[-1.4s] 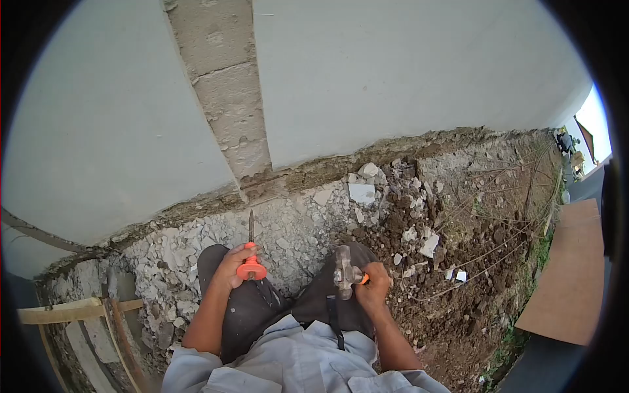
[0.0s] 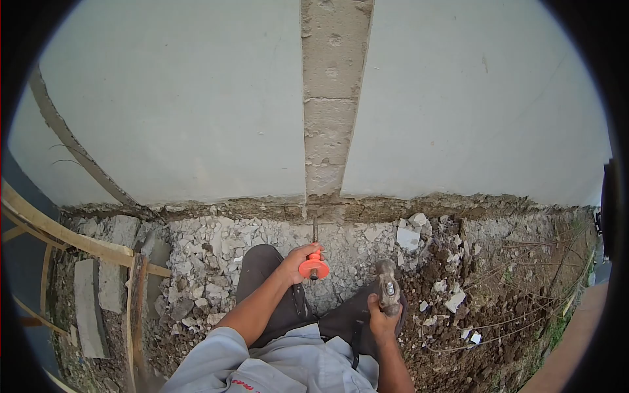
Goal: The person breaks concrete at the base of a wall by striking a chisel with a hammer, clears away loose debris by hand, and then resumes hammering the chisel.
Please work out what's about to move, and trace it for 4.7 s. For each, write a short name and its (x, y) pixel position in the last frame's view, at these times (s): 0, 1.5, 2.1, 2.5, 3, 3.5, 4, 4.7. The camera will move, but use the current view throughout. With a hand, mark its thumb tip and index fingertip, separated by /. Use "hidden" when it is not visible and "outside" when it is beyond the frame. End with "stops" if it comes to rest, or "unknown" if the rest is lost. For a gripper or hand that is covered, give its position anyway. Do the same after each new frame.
steel chisel with orange hand guard: (314, 255) (329, 217) (335, 210) (339, 201) (339, 199) (342, 250) (340, 241) (359, 240)
hammer with orange and black handle: (388, 294) (350, 265) (393, 250) (365, 250) (357, 245) (404, 283) (403, 292) (378, 278)
left hand: (316, 245)/(321, 249) (321, 202)/(327, 205) (324, 197)/(329, 198) (337, 197)/(339, 194) (327, 192)/(335, 191) (340, 230)/(343, 236) (342, 226)/(341, 231) (360, 223)/(359, 228)
right hand: (370, 295)/(373, 301) (337, 273)/(347, 278) (371, 247)/(374, 255) (348, 254)/(353, 260) (343, 253)/(350, 258) (385, 280)/(388, 286) (388, 292)/(386, 298) (368, 272)/(367, 282)

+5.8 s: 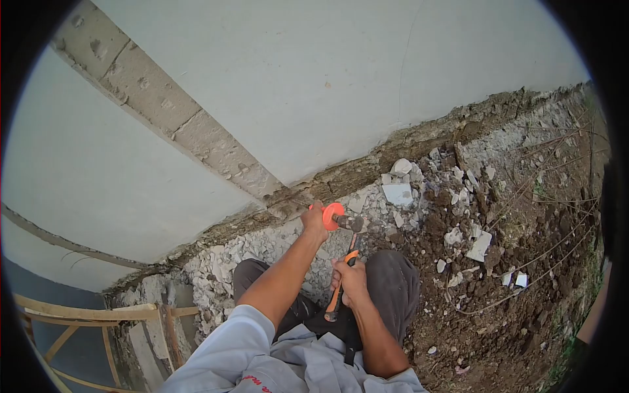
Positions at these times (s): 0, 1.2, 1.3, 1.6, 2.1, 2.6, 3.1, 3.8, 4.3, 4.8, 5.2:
steel chisel with orange hand guard: (330, 215) (329, 206) (330, 205) (330, 207) (314, 236) (324, 227) (320, 222) (331, 224) (335, 221) (335, 217) (320, 223)
hammer with orange and black handle: (350, 256) (358, 246) (406, 236) (378, 247) (418, 240) (415, 267) (357, 259) (442, 267) (418, 260) (410, 248) (342, 262)
left hand: (319, 200)/(322, 203) (316, 197)/(318, 200) (317, 194)/(319, 196) (317, 196)/(318, 198) (305, 222)/(309, 223) (316, 212)/(317, 216) (309, 210)/(312, 212) (323, 210)/(323, 213) (325, 209)/(326, 212) (325, 205)/(325, 209) (311, 209)/(313, 211)
right hand: (334, 262)/(339, 265) (345, 250)/(348, 259) (391, 231)/(392, 244) (360, 238)/(361, 246) (398, 229)/(401, 239) (402, 252)/(398, 266) (342, 259)/(345, 267) (438, 249)/(428, 262) (402, 245)/(401, 254) (396, 237)/(396, 249) (328, 270)/(333, 278)

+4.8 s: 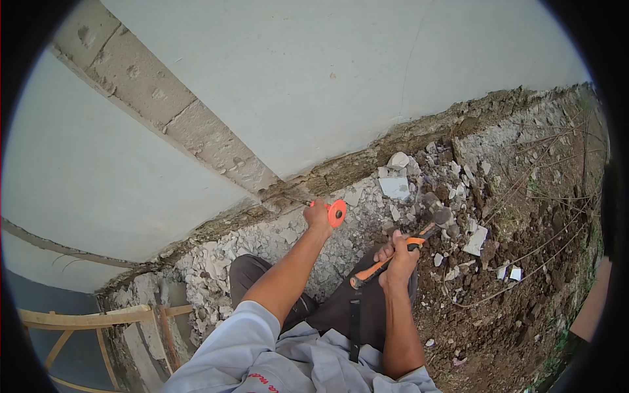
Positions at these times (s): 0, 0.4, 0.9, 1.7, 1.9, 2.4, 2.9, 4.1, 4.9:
steel chisel with orange hand guard: (332, 211) (317, 218) (285, 236) (284, 232) (287, 226) (284, 227) (289, 228) (286, 232) (294, 228)
hammer with orange and black handle: (412, 244) (343, 258) (319, 293) (294, 307) (305, 266) (324, 249) (318, 285) (308, 285) (290, 321)
left hand: (322, 199)/(321, 203) (308, 203)/(309, 206) (280, 218)/(285, 220) (278, 214)/(285, 213) (281, 214)/(288, 212) (275, 217)/(280, 217) (281, 213)/(287, 215) (280, 216)/(284, 220) (287, 212)/(292, 214)
right hand: (398, 233)/(398, 245) (329, 267)/(334, 275) (313, 291)/(324, 294) (288, 284)/(292, 282) (310, 275)/(316, 269) (313, 260)/(326, 264) (305, 283)/(314, 286) (298, 265)/(304, 264) (274, 289)/(283, 291)

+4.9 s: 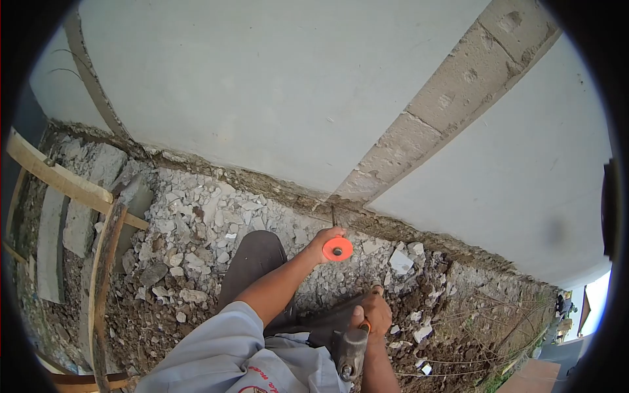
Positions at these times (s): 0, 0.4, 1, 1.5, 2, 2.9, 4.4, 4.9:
steel chisel with orange hand guard: (337, 245) (338, 244) (338, 245) (316, 268) (333, 255) (353, 248) (353, 239) (339, 239)
hammer with orange and black handle: (359, 337) (366, 330) (369, 308) (365, 306) (383, 316) (400, 313) (391, 302) (368, 296)
left hand: (342, 229)/(343, 233) (344, 230)/(344, 233) (345, 232)/(345, 234) (326, 258)/(323, 262) (342, 243)/(338, 247) (354, 230)/(353, 233) (353, 222)/(353, 224) (339, 223)/(340, 225)
right hand: (356, 305)/(362, 309) (361, 306)/(367, 308) (368, 286)/(371, 292) (358, 309)/(366, 316) (372, 311)/(369, 315) (393, 300)/(388, 308) (380, 295)/(379, 301) (355, 292)/(357, 301)

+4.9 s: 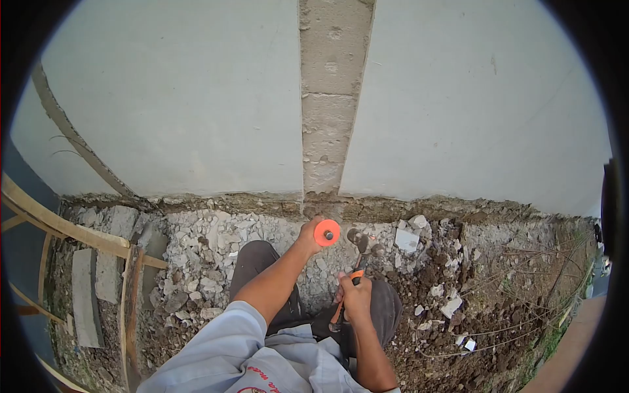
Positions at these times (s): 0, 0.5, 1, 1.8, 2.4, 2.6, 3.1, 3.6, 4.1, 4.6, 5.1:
steel chisel with orange hand guard: (326, 232) (322, 243) (320, 239) (319, 234) (322, 231) (323, 232) (319, 230) (286, 251) (220, 255) (212, 300) (212, 300)
hammer with orange and black handle: (355, 275) (384, 287) (368, 324) (346, 281) (368, 320) (353, 267) (350, 268) (368, 300) (427, 320) (431, 336) (431, 337)
left hand: (322, 217)/(324, 219) (324, 228)/(325, 233) (323, 222)/(325, 227) (322, 216)/(326, 221) (324, 215)/(326, 219) (327, 217)/(330, 221) (323, 213)/(324, 214) (292, 258)/(290, 256) (221, 263)/(217, 259) (212, 306)/(208, 295) (221, 320)/(205, 295)
right hand: (340, 274)/(345, 282) (370, 283)/(369, 295) (354, 290)/(358, 297) (342, 284)/(348, 283) (349, 282)/(355, 290) (344, 267)/(351, 273) (340, 272)/(349, 277) (362, 308)/(370, 310) (418, 324)/(418, 329) (410, 352)/(423, 348) (411, 343)/(436, 338)

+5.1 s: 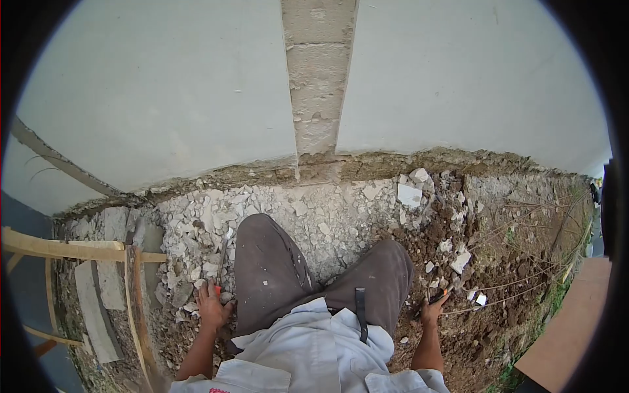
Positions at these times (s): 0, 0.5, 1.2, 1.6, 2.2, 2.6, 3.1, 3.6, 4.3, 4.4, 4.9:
steel chisel with orange hand guard: (217, 287) (218, 274) (220, 271) (215, 274) (219, 271) (219, 270) (219, 272) (219, 279) (219, 279) (219, 279) (221, 272)
left hand: (230, 305)/(210, 282) (237, 306)/(214, 276) (234, 307)/(212, 271) (225, 304)/(207, 270) (229, 295)/(209, 269) (234, 304)/(211, 269) (232, 304)/(212, 268) (275, 282)/(259, 257) (254, 299)/(238, 287) (247, 292)/(231, 281) (229, 280)/(216, 272)

